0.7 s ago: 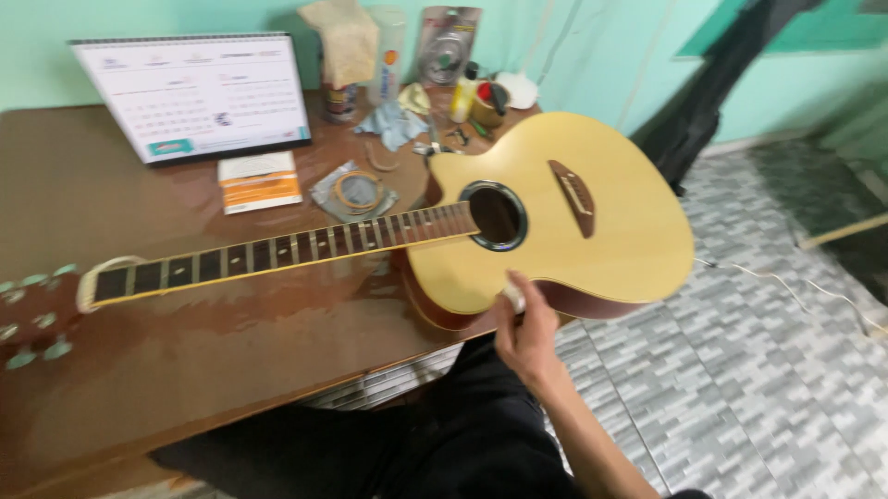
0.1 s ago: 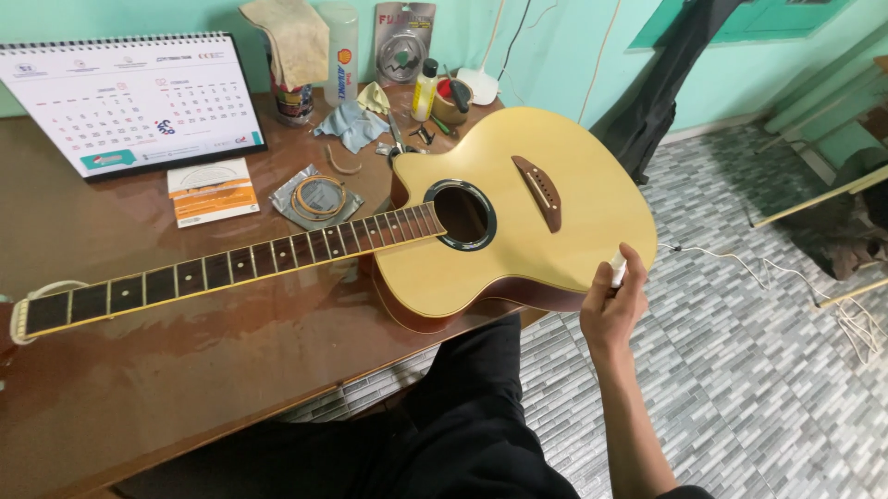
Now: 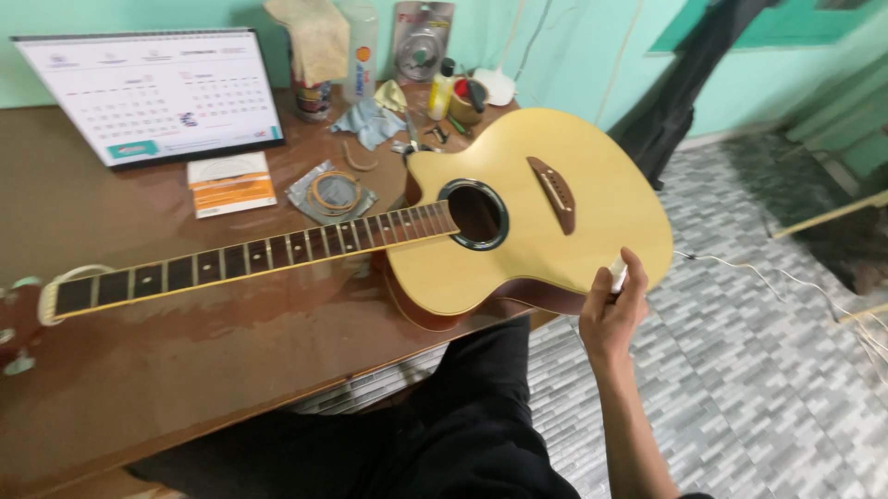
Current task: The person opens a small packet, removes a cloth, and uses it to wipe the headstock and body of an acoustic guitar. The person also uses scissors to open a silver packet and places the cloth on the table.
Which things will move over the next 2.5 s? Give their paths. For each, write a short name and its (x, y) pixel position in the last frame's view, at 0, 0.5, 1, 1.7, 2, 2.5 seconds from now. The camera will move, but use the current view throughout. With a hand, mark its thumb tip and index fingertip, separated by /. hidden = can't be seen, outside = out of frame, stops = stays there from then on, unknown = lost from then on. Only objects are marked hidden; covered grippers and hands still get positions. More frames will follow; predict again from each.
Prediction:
small white bottle: (617, 276) (391, 363) (401, 360) (364, 135) (307, 120) (291, 126)
right hand: (608, 275)/(627, 251) (396, 382)/(404, 323) (410, 381)/(402, 337) (354, 159)/(366, 152) (294, 136)/(310, 121) (283, 144)/(295, 127)

